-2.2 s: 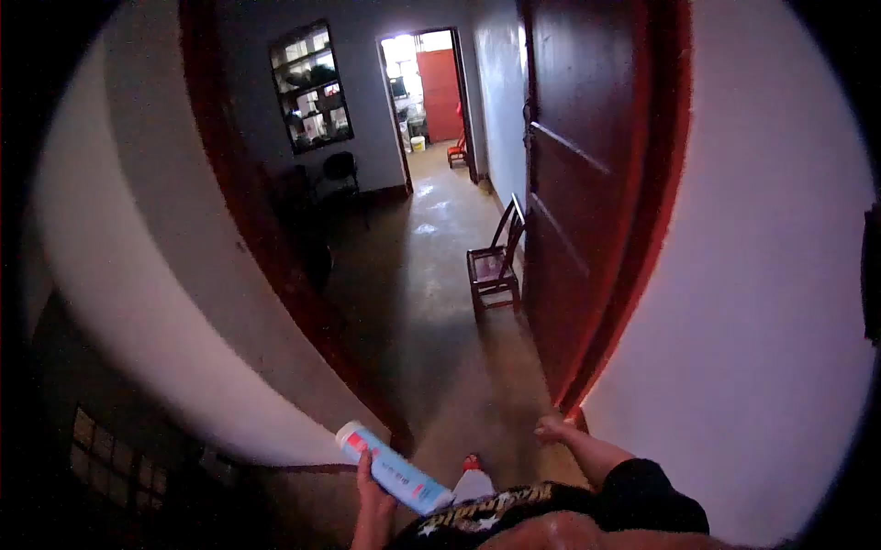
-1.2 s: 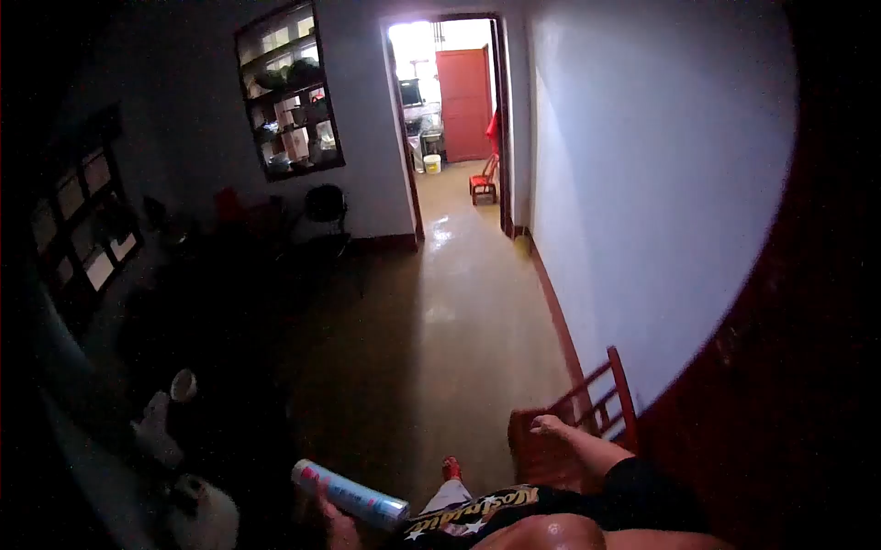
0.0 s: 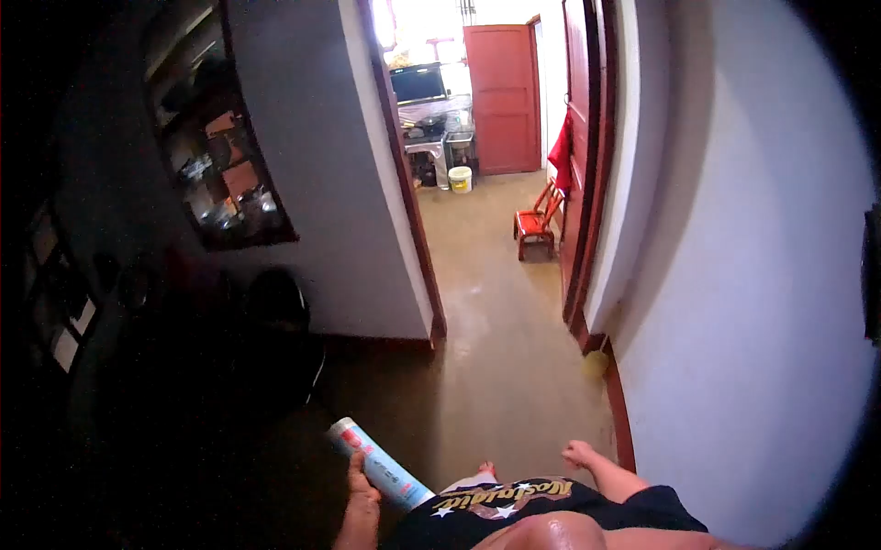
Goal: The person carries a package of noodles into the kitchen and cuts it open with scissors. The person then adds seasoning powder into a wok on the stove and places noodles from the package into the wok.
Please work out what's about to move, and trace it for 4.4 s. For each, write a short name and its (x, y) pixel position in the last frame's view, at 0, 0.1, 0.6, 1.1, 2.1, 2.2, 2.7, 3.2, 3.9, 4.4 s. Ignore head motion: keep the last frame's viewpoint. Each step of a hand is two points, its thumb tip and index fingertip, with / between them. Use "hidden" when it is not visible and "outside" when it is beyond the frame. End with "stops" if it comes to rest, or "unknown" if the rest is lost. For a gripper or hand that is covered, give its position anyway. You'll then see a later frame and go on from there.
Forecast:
blue and white noodle package: (381, 466) (395, 406) (467, 233) (454, 191) (428, 148) (422, 152) (416, 147) (437, 123) (431, 119) (432, 117)
left hand: (357, 449)/(366, 444) (377, 389)/(385, 389) (460, 222)/(465, 228) (448, 185)/(452, 191) (425, 145)/(424, 149) (420, 149)/(418, 154) (414, 144)/(414, 149) (437, 122)/(436, 124) (430, 118)/(430, 120) (432, 115)/(431, 118)
right hand: (563, 460)/(566, 463) (572, 451)/(578, 452) (584, 343)/(588, 347) (524, 227)/(525, 230) (470, 169)/(471, 171) (463, 165)/(464, 166) (495, 178)/(497, 179) (485, 147)/(487, 149) (465, 109)/(466, 109) (467, 93)/(468, 93)

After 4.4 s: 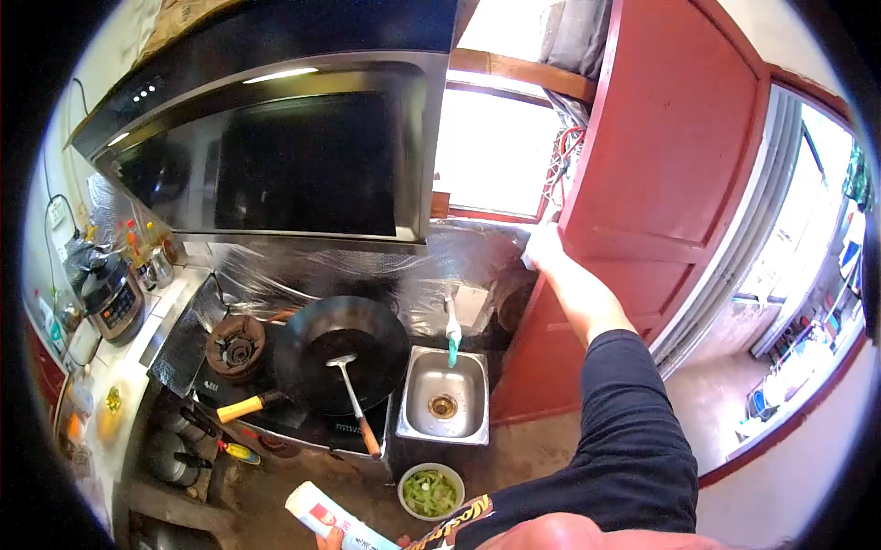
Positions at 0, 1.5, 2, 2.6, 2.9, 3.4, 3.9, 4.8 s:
blue and white noodle package: (340, 525) (295, 488) (248, 542) outside outside outside outside outside
orange-handled scissors: (560, 162) (477, 330) (342, 496) outside outside outside outside outside
left hand: (339, 523)/(333, 511) (302, 494)/(280, 464) outside/(230, 520) outside outside outside outside outside
right hand: (531, 250)/(535, 251) (499, 333)/(504, 334) (369, 511)/(355, 504) outside outside outside outside outside

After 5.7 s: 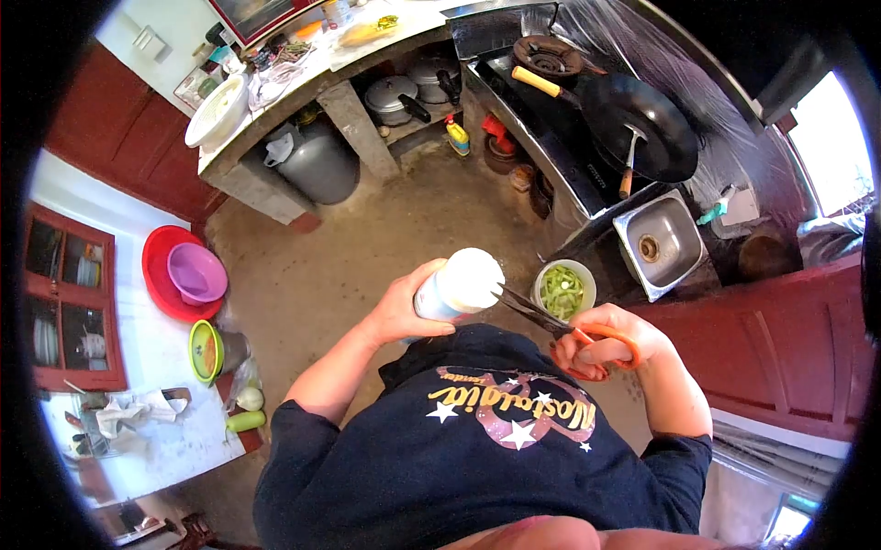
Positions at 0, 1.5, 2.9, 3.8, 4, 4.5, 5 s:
blue and white noodle package: hidden (476, 314) (444, 283) (451, 287) (455, 283) (459, 273) (448, 229)
orange-handled scissors: (569, 331) (553, 350) (592, 277) (484, 267) (490, 260) (526, 260) (520, 299)
right hand: (584, 365)/(574, 361) (562, 363)/(540, 365) (565, 294)/(571, 271) (495, 287)/(493, 255) (497, 285)/(498, 251) (514, 265)/(523, 240) (546, 280)/(495, 302)

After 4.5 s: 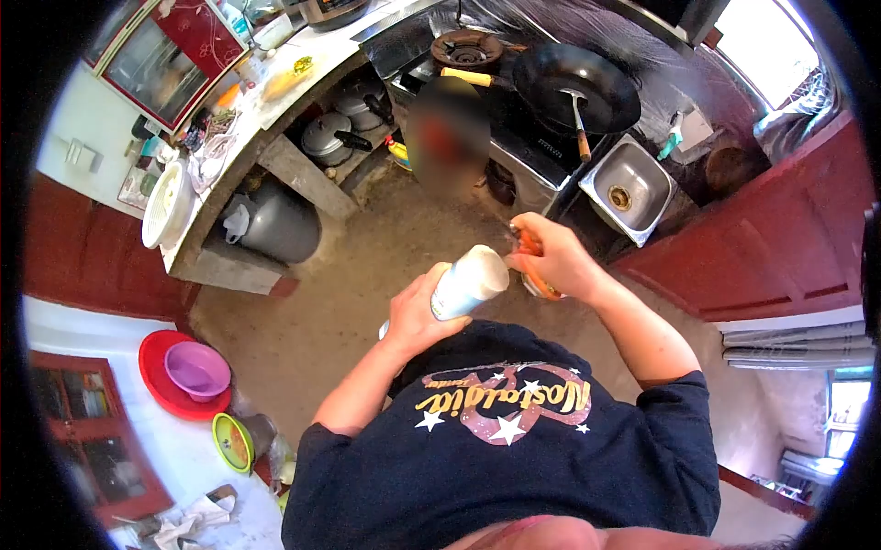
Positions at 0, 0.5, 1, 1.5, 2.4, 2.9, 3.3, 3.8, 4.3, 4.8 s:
blue and white noodle package: (464, 286) (438, 247) (447, 242) (452, 244) (422, 253) (480, 174) (541, 110) (509, 131) (517, 109) (419, 169)
orange-handled scissors: (527, 252) (538, 291) (528, 282) (526, 276) (641, 327) (807, 89) (816, 82) (810, 104) stops
left hand: (465, 320)/(449, 269) (449, 276)/(414, 234) (455, 268)/(422, 227) (460, 271)/(427, 231) (434, 285)/(413, 239) (495, 200)/(473, 163) (558, 130)/(539, 103) (525, 152)/(500, 117) (532, 135)/(499, 99) (443, 201)/(401, 160)
right hand: (516, 260)/(515, 234) (553, 264)/(513, 302) (543, 253)/(504, 288) (541, 251)/(505, 278) (669, 328)/(669, 329) (805, 97)/(803, 94) (812, 84)/(812, 83) (799, 97)/(802, 102) (600, 63)/(592, 48) (443, 118)/(441, 110)

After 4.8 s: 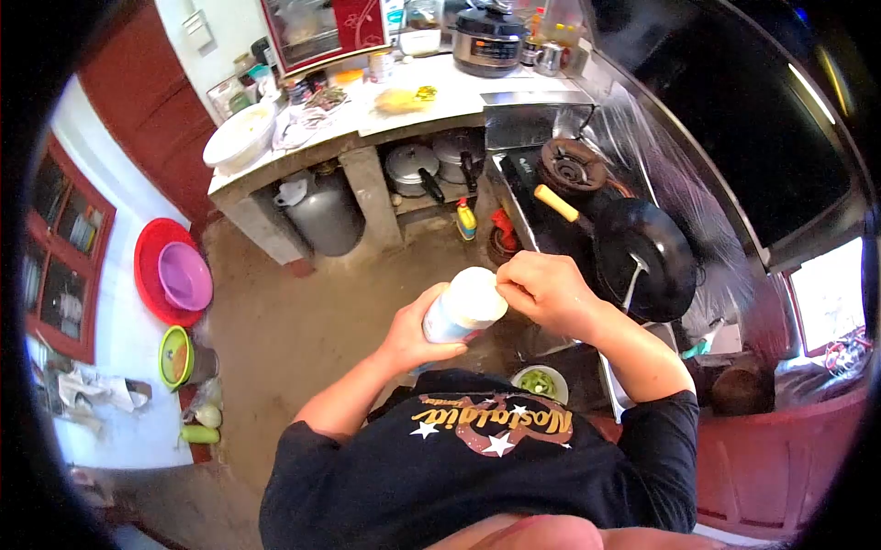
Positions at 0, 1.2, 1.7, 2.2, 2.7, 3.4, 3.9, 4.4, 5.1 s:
blue and white noodle package: (461, 307) (408, 332) (382, 347) (386, 351) (370, 355) (372, 362) (377, 355) (381, 342) (421, 378)
left hand: (464, 349)/(452, 287) (413, 354)/(404, 316) (395, 344)/(394, 308) (385, 348)/(399, 311) (345, 345)/(384, 324) (348, 363)/(389, 335) (353, 353)/(391, 340) (370, 341)/(396, 326) (419, 392)/(418, 372)
right hand: (505, 288)/(509, 278) (383, 375)/(388, 369) (469, 356)/(473, 354) (416, 353)/(430, 307) (417, 372)/(426, 369) (399, 363)/(387, 357) (472, 387)/(470, 387) (461, 339)/(461, 335) (473, 370)/(473, 374)

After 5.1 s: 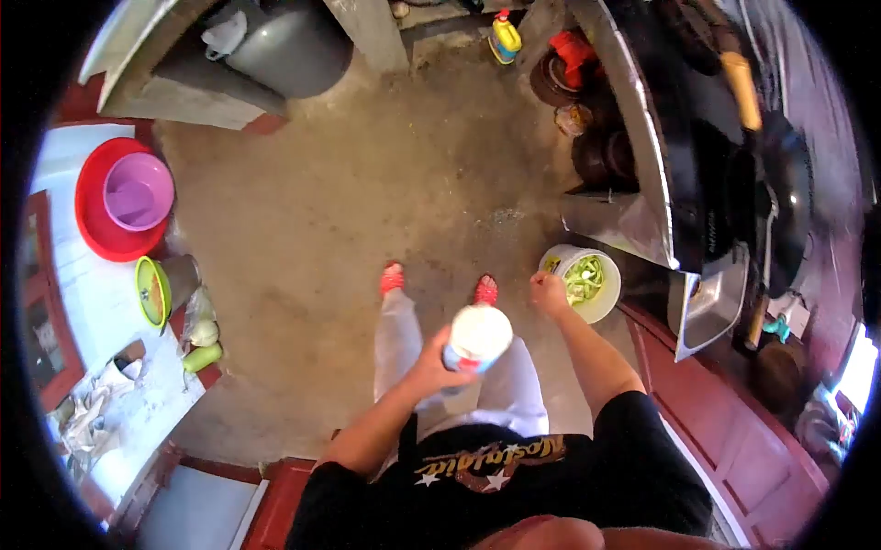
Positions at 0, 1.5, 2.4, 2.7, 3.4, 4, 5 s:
blue and white noodle package: (474, 344) (414, 280) (410, 270) (413, 270) (422, 272) (433, 281) (430, 282)
left hand: (474, 378)/(466, 327) (418, 293)/(418, 267) (409, 284)/(408, 259) (411, 283)/(409, 259) (421, 285)/(418, 262) (430, 294)/(427, 273) (428, 293)/(425, 273)
right hand: (532, 283)/(531, 287) (466, 214)/(466, 211) (450, 194)/(456, 192) (451, 194)/(455, 191) (470, 207)/(473, 203) (522, 240)/(523, 236) (481, 225)/(483, 223)

